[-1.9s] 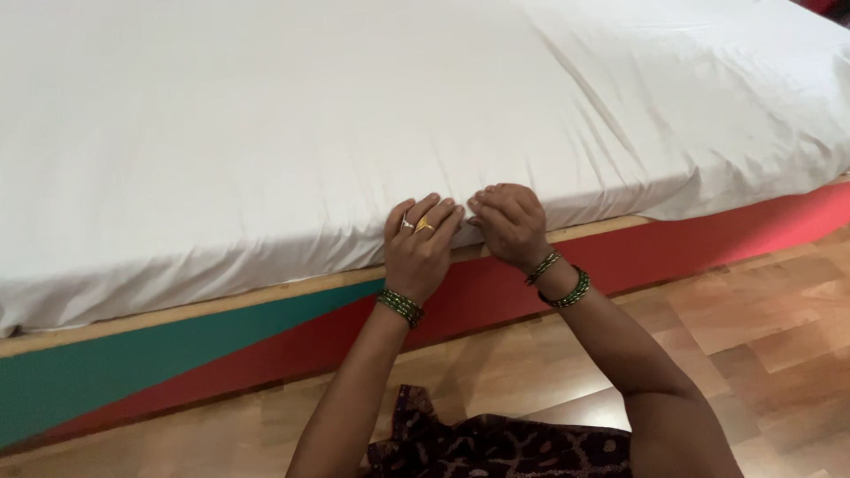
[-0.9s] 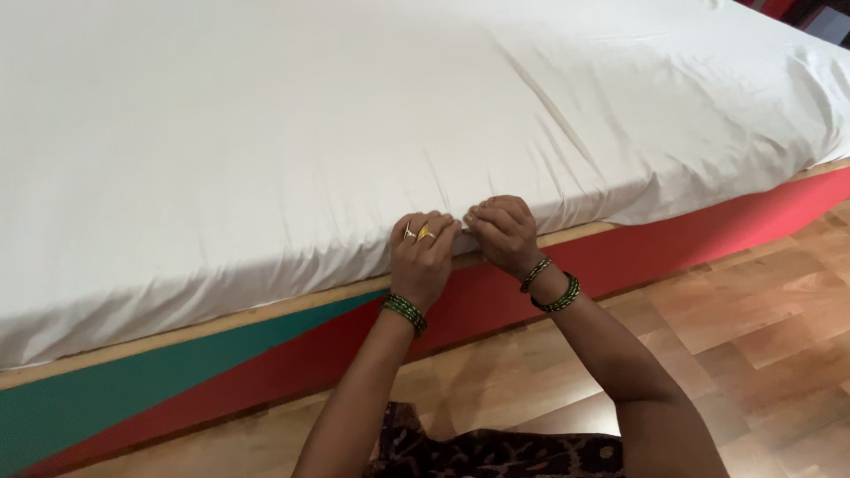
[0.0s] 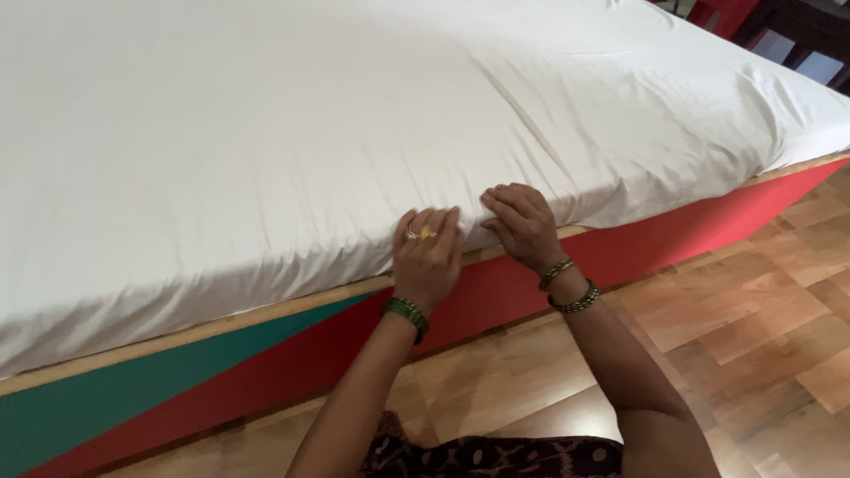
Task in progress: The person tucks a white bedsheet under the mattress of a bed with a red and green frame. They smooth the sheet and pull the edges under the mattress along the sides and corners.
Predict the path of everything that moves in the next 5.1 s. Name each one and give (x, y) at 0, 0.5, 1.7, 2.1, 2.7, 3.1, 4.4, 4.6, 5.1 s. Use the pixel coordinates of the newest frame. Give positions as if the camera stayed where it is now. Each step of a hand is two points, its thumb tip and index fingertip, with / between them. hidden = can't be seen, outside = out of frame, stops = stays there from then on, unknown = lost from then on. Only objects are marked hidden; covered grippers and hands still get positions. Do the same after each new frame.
white bedsheet: (382, 133) (393, 125) (400, 127) (397, 131) (410, 130) (419, 134) (407, 127) (400, 125) (406, 120)
left hand: (457, 235)/(455, 213) (465, 232)/(474, 223) (516, 225)/(521, 211) (517, 225)/(524, 211) (541, 211)/(546, 200) (543, 215)/(547, 207) (529, 221)/(527, 198) (529, 229)/(531, 201) (434, 232)/(425, 221)
right hand: (483, 218)/(484, 196) (487, 214)/(495, 218) (528, 207)/(533, 205) (535, 205)/(537, 204) (560, 196)/(554, 187) (562, 198)/(562, 200) (577, 170)/(581, 172) (555, 165)/(555, 161) (480, 191)/(490, 196)

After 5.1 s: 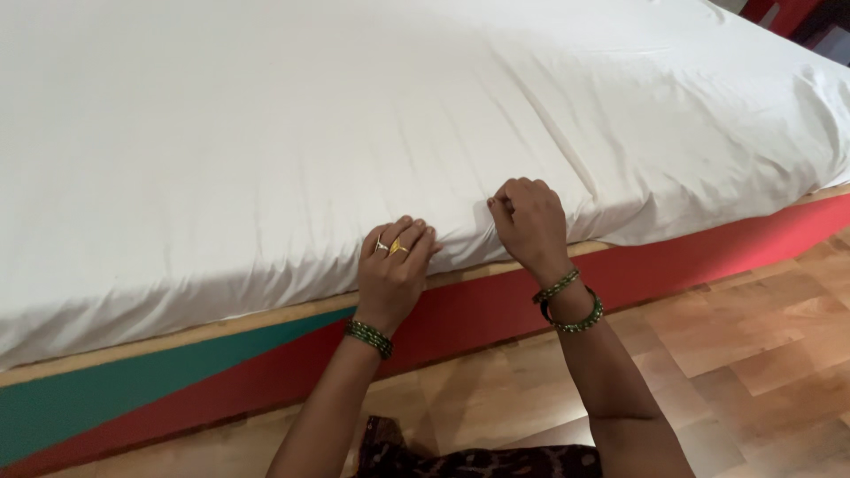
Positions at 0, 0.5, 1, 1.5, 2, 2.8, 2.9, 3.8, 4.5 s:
white bedsheet: (414, 122) (404, 120) (381, 116) (379, 109) (351, 119) (355, 110) (351, 115) (360, 116) (358, 126)
left hand: (439, 243)/(429, 231) (436, 245)/(434, 232) (340, 259)/(332, 235) (337, 262)/(337, 263) (292, 276)/(289, 251) (291, 275)/(291, 280) (291, 274)/(288, 279) (314, 274)/(320, 270) (329, 296)/(329, 283)
right hand: (492, 200)/(501, 206) (495, 199)/(504, 203) (359, 272)/(339, 231) (360, 259)/(353, 258) (319, 276)/(312, 246) (316, 268)/(312, 268) (316, 269)/(310, 268) (344, 263)/(346, 266) (344, 277)/(333, 249)

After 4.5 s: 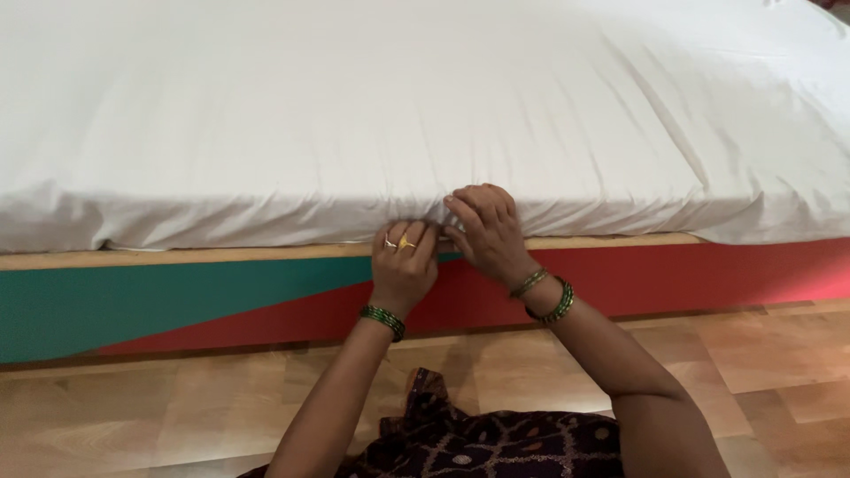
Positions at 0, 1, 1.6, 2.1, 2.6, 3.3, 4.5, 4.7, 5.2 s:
white bedsheet: (494, 82) (503, 91) (503, 75) (509, 89) (505, 84) (517, 93) (520, 102) (520, 93) (527, 100)
left hand: (429, 240)/(432, 228) (452, 252)/(442, 236) (452, 254)/(451, 242) (474, 250)/(466, 237) (491, 257)/(491, 240) (521, 259)/(512, 237) (548, 273)/(548, 234) (545, 271)/(553, 234) (577, 277)/(583, 237)
right hand: (446, 226)/(449, 195) (452, 251)/(453, 234) (468, 252)/(479, 236) (475, 248)/(479, 234) (505, 250)/(506, 241) (517, 247)/(523, 233) (549, 246)/(559, 233) (553, 250)/(562, 236) (584, 246)/(591, 233)

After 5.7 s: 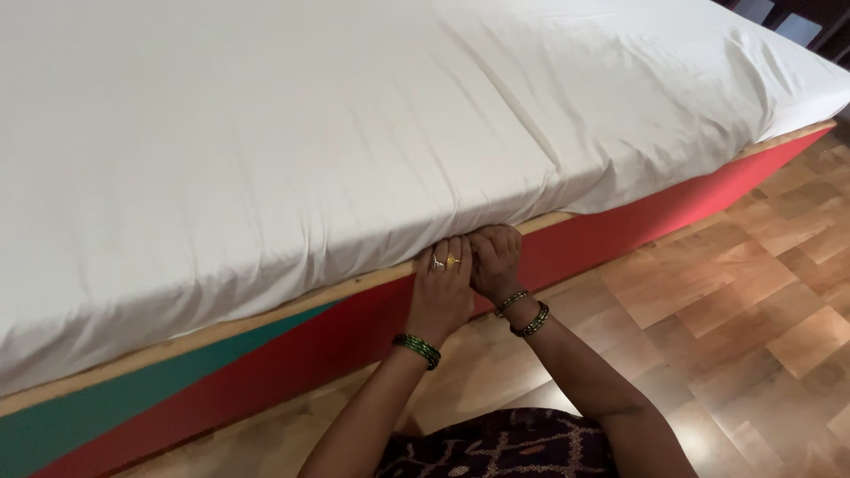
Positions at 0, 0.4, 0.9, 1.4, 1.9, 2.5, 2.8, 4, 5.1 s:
white bedsheet: (367, 117) (364, 114) (379, 116) (371, 113) (383, 116) (370, 114) (374, 111) (356, 109) (329, 103)
left hand: (463, 279)/(463, 239) (494, 272)/(499, 230) (517, 280)/(506, 229) (511, 273)/(514, 228) (540, 275)/(531, 223) (518, 273)/(521, 227) (458, 278)/(457, 240) (403, 290)/(398, 257) (344, 301)/(342, 273)
right hand: (465, 244)/(469, 235) (497, 242)/(507, 225) (502, 233)/(510, 226) (510, 240)/(519, 221) (527, 230)/(535, 218) (513, 242)/(523, 222) (463, 260)/(466, 237) (410, 276)/(407, 255) (356, 302)/(353, 274)

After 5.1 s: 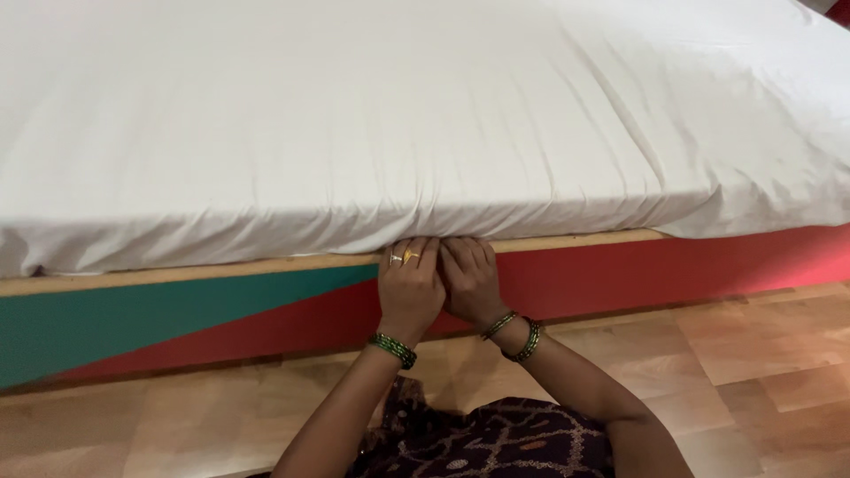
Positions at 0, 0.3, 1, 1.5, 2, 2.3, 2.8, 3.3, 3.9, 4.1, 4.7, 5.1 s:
white bedsheet: (458, 88) (467, 91) (446, 81) (445, 89) (447, 89) (437, 81) (436, 87) (444, 91) (447, 90) (454, 97) (454, 92) (461, 93)
left hand: (430, 264)/(434, 239) (431, 262)/(433, 237) (410, 270)/(417, 245) (378, 260)/(380, 246) (377, 263)/(381, 242) (350, 268)/(353, 244) (342, 265)/(345, 248) (338, 268)/(344, 246) (395, 267)/(401, 246) (399, 266)/(406, 245) (402, 273)/(407, 244) (447, 274)/(451, 244)
right hand: (439, 268)/(442, 242) (438, 266)/(441, 239) (438, 262)/(437, 241) (398, 272)/(392, 246) (395, 264)/(393, 241) (390, 273)/(383, 252) (368, 277)/(358, 247) (362, 272)/(355, 243) (414, 269)/(415, 245) (417, 264)/(417, 241) (422, 273)/(424, 249) (455, 261)/(469, 241)

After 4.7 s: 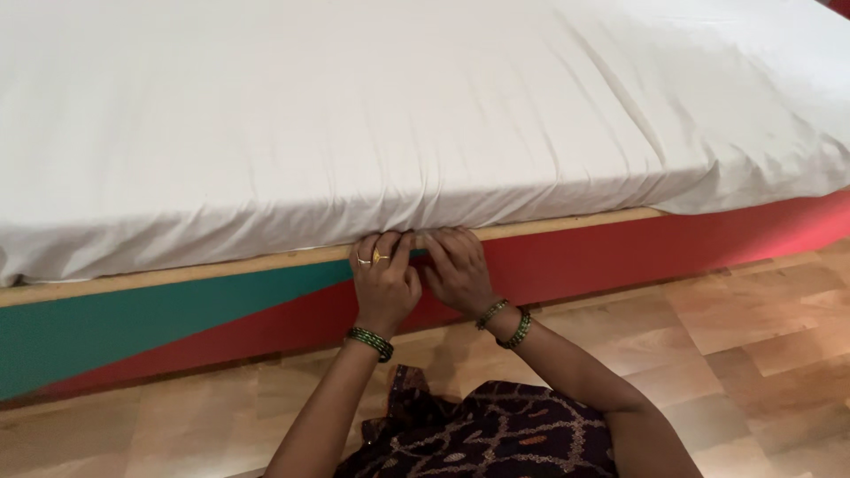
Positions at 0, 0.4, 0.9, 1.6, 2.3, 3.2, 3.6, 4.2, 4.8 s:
white bedsheet: (452, 74) (458, 75) (467, 87) (476, 83) (478, 86) (492, 97) (492, 94) (489, 101) (483, 98)
left hand: (405, 264)/(409, 234) (451, 262)/(454, 231) (451, 254)/(457, 229) (508, 256)/(513, 221) (503, 260)/(512, 222) (550, 254)/(550, 219) (545, 257)/(556, 220) (593, 271)/(586, 222) (577, 265)/(588, 218)
right hand: (425, 263)/(426, 238) (458, 249)/(471, 228) (458, 244)/(469, 225) (515, 237)/(519, 221) (516, 241)/(519, 222) (551, 233)/(559, 215) (556, 237)/(563, 217) (583, 227)/(591, 217) (589, 226)/(597, 213)

